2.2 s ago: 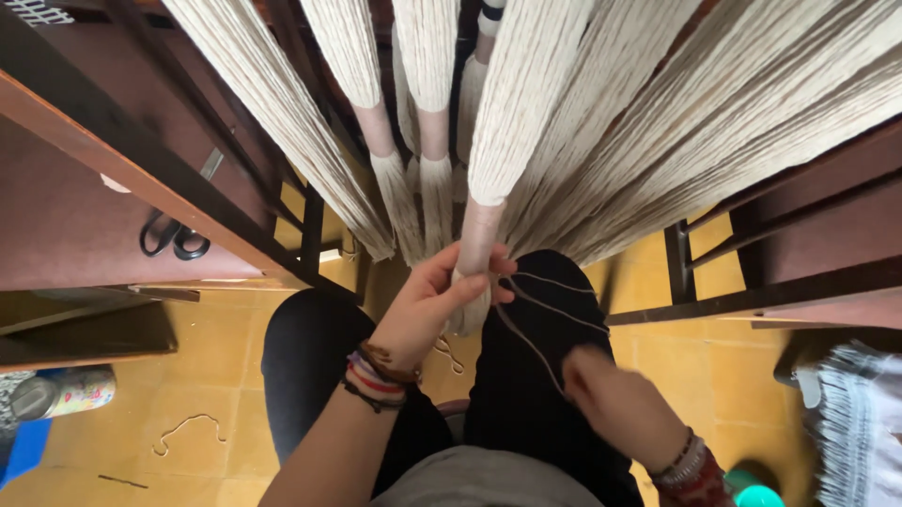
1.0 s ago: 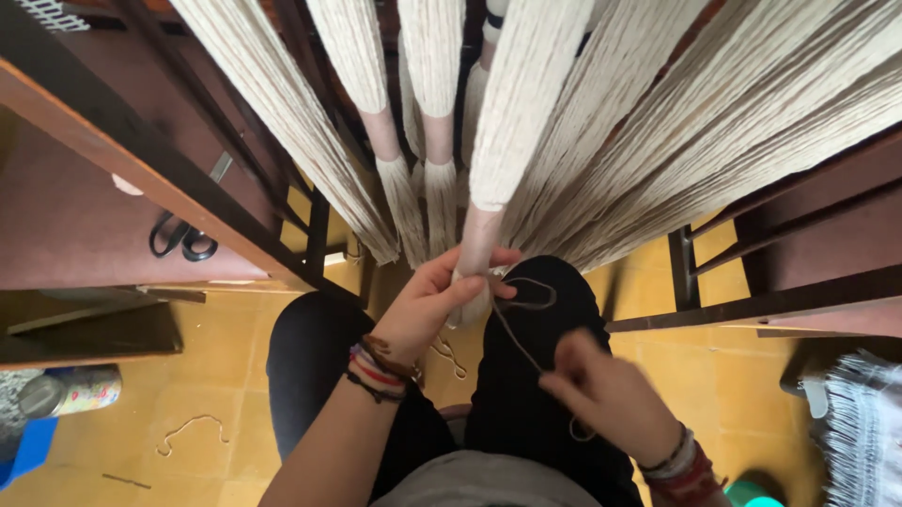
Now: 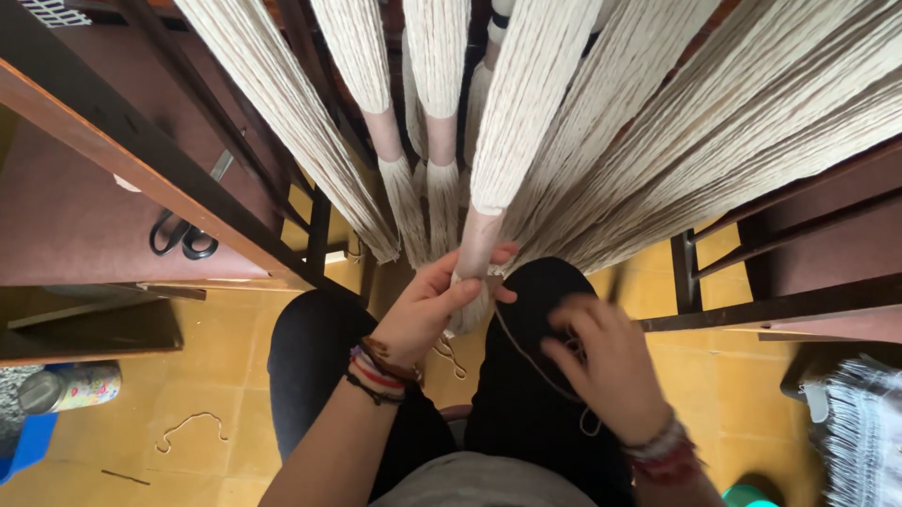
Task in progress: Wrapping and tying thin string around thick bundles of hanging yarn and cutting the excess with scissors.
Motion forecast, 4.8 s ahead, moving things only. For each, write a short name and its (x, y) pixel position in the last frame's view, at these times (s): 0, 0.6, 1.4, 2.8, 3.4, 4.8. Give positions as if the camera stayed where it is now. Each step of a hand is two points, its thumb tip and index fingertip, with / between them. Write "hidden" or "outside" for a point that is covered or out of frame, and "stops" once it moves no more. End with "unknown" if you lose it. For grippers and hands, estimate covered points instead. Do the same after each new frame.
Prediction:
thick cream yarn bundle with pink wrap: (500, 169) (500, 172) (506, 178) (515, 172) (524, 172) (528, 126)
thin pale pink string: (552, 373) (538, 368) (528, 338) (584, 365) (584, 365) (574, 350)
left hand: (478, 285)/(504, 259) (480, 286)/(507, 259) (476, 288)/(501, 278) (480, 289)/(496, 276) (511, 318)/(492, 269) (458, 290)/(468, 297)
right hand: (541, 352)/(551, 332) (563, 324)/(571, 342) (505, 347)/(510, 307) (650, 266)/(628, 289) (505, 423)/(498, 420) (522, 225)/(514, 231)

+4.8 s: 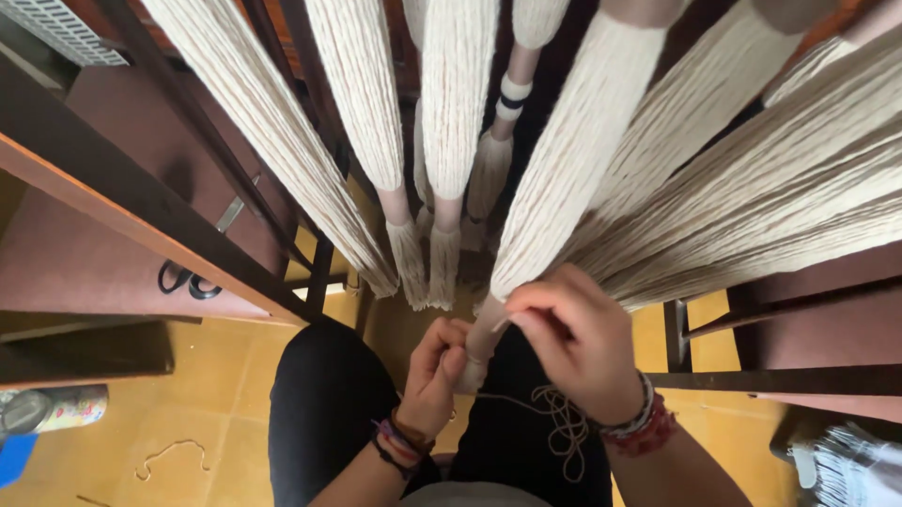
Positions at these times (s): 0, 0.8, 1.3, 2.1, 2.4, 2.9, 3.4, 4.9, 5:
thick cream yarn bundle with pink wrap: (530, 246) (531, 259) (528, 255) (526, 225) (521, 208) stops
thin pale pink string: (564, 420) (564, 421) (561, 417) hidden hidden (450, 352) (450, 352) (551, 433) (551, 433)
black-handled scissors: (194, 272) (194, 272) (194, 272) (194, 272) (194, 272) (196, 294) (406, 450) (538, 331) (532, 328)
left hand: (456, 354)/(465, 358) (458, 345)/(471, 352) (455, 345)/(466, 352) (267, 369)/(291, 366) (216, 318)/(193, 296) (229, 341)/(205, 334) outside (464, 324)/(478, 329) (466, 325)/(479, 331)
right hand: (520, 304)/(512, 308) (596, 277)/(579, 284) (612, 272)/(589, 280) (474, 339)/(483, 294) (448, 355)/(480, 303) (440, 370)/(465, 322) (394, 491)/(387, 426) (570, 387)/(529, 328) (563, 379)/(523, 322)

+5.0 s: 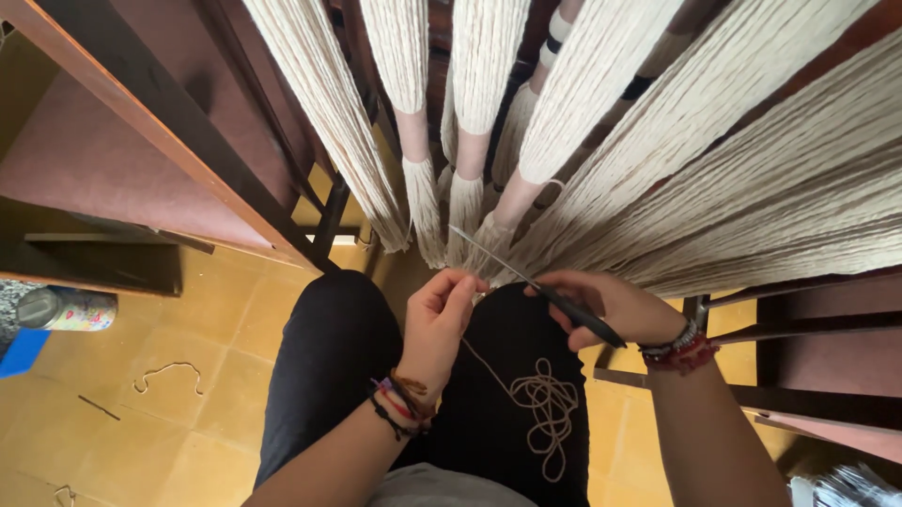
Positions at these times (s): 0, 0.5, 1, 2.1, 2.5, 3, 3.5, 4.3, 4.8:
thick cream yarn bundle with pink wrap: (557, 138) (557, 138) (557, 138) (557, 138) (557, 138) hidden hidden (555, 128) (542, 193)
thin pale pink string: (544, 406) (546, 403) (545, 404) (479, 361) (236, 302) (101, 107) stops
black-handled scissors: (543, 292) (530, 285) (526, 284) (545, 373) (247, 350) (107, 175) (79, 139) (134, 165) (134, 165)
left hand: (471, 279)/(485, 287) (472, 278)/(485, 287) (471, 276)/(486, 286) (465, 358)/(474, 363) (224, 294)/(243, 273) (121, 134)/(106, 106) (167, 183)/(142, 148) (532, 209)/(522, 178) (488, 253)/(533, 232)
right hand: (567, 350)/(534, 287) (549, 342)/(519, 282) (546, 341)/(519, 284) (556, 421)/(545, 353) (332, 396)/(326, 331) (190, 225)/(187, 185) (171, 208)/(170, 186) (528, 346)/(521, 331) (543, 251)/(535, 261)

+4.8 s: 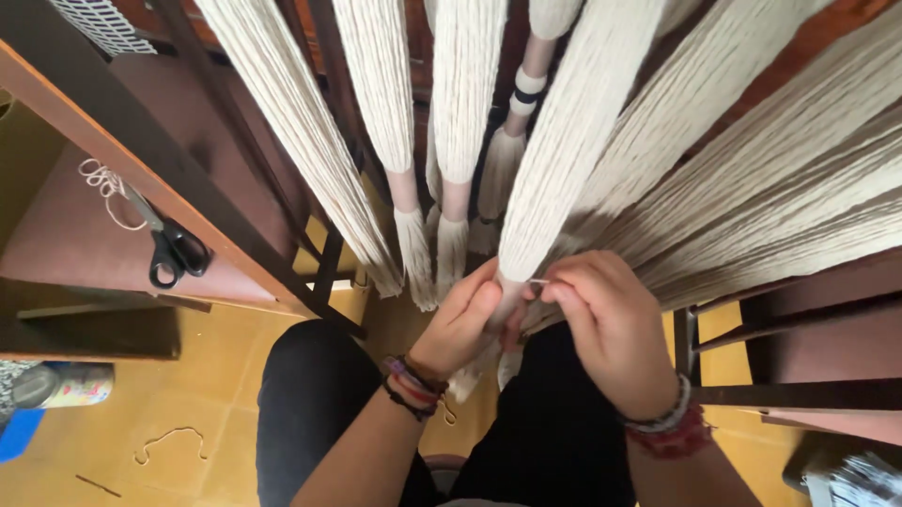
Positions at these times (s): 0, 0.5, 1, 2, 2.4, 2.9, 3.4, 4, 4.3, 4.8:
thick cream yarn bundle with pink wrap: (538, 225) (531, 213) (530, 209) (543, 220) (533, 195) (535, 181) (540, 183) (556, 195) (562, 195) (573, 154)
left hand: (494, 284)/(533, 260) (480, 268)/(530, 283) (481, 274)/(527, 291) (490, 277)/(542, 288) (531, 257)/(513, 224) (551, 202)/(526, 201) (543, 253)/(515, 246) (552, 269)/(522, 270) (543, 275)/(516, 263) (381, 360)/(389, 342)
right hand: (548, 279)/(540, 288) (524, 245)/(512, 267) (549, 232)/(530, 248) (623, 228)/(589, 245) (594, 273)/(575, 295) (569, 272)/(551, 290) (555, 286)/(574, 251) (495, 234)/(500, 197) (507, 235)/(515, 193) (412, 384)/(422, 334)

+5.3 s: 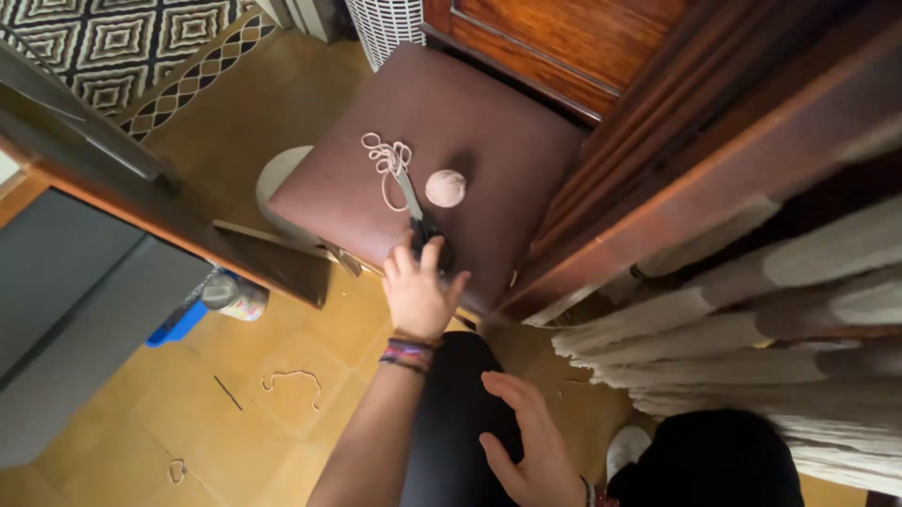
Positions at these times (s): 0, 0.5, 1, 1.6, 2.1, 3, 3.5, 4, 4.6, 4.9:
thick cream yarn bundle with pink wrap: (846, 363) (846, 363) (846, 363) outside outside outside outside outside outside outside
black-handled scissors: (421, 225) (419, 262) (650, 499) outside outside outside outside (849, 506) (847, 496) (848, 496)
left hand: (464, 272)/(438, 240) (436, 310)/(427, 308) outside outside/(890, 322) (869, 459)/outside (854, 423)/(881, 389) (868, 439)/(896, 403) (852, 434)/(876, 403) (853, 438)/(881, 407) (864, 429)/(885, 401)
right hand: (489, 431)/(487, 382) (504, 419)/(497, 381) outside/(609, 485) outside outside outside outside/(810, 494) outside/(807, 494) outside/(805, 482) outside/(805, 482)

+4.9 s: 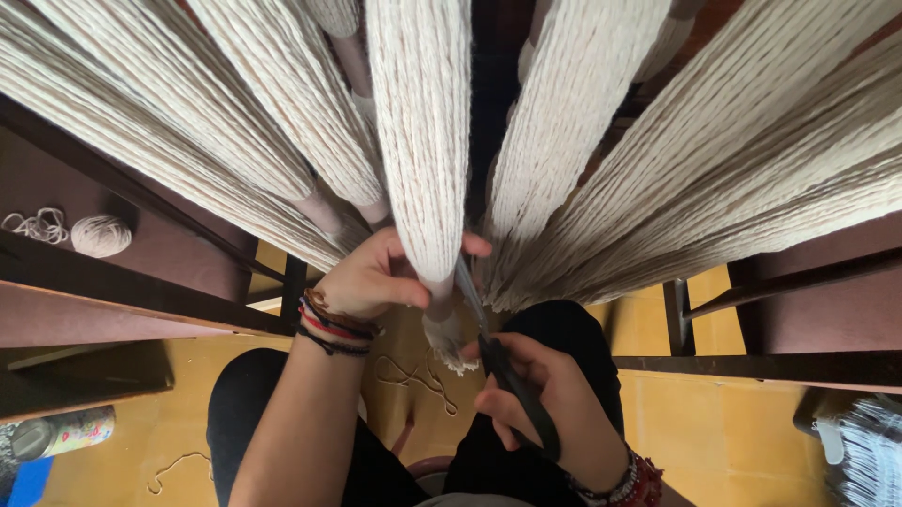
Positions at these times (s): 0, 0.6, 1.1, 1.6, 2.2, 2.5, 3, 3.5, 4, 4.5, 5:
thick cream yarn bundle with pink wrap: (430, 214) (434, 156) (432, 168) (432, 168) (432, 168) (432, 168) (451, 185) (453, 184) (428, 197) (429, 246) (405, 304)
thick cream yarn bundle with pink wrap: (345, 161) (345, 161) (345, 161) (345, 161) (345, 161) (345, 161) (360, 174) (387, 180) (387, 182) (355, 175) (355, 175)
black-handled scissors: (493, 352) (519, 360) (450, 394) (260, 439) (68, 256) (69, 288) stops
left hand: (427, 301)/(474, 255) (459, 240)/(445, 187) (413, 377)/(403, 325) (258, 450)/(260, 416) (112, 273)/(53, 259) (45, 351)/(41, 344) (351, 243)/(352, 192) (391, 236)/(391, 200) (388, 239)/(383, 199) (469, 343)/(442, 276) (467, 382)/(468, 356)
right hand: (471, 390)/(463, 358) (499, 397)/(492, 362) (427, 436)/(445, 378) (326, 486)/(295, 441) (233, 421)/(227, 392) (301, 383)/(302, 372) (476, 242)/(478, 196) (479, 228)/(472, 196) (464, 232)/(456, 193) (470, 305)/(476, 287) (445, 364)/(457, 367)

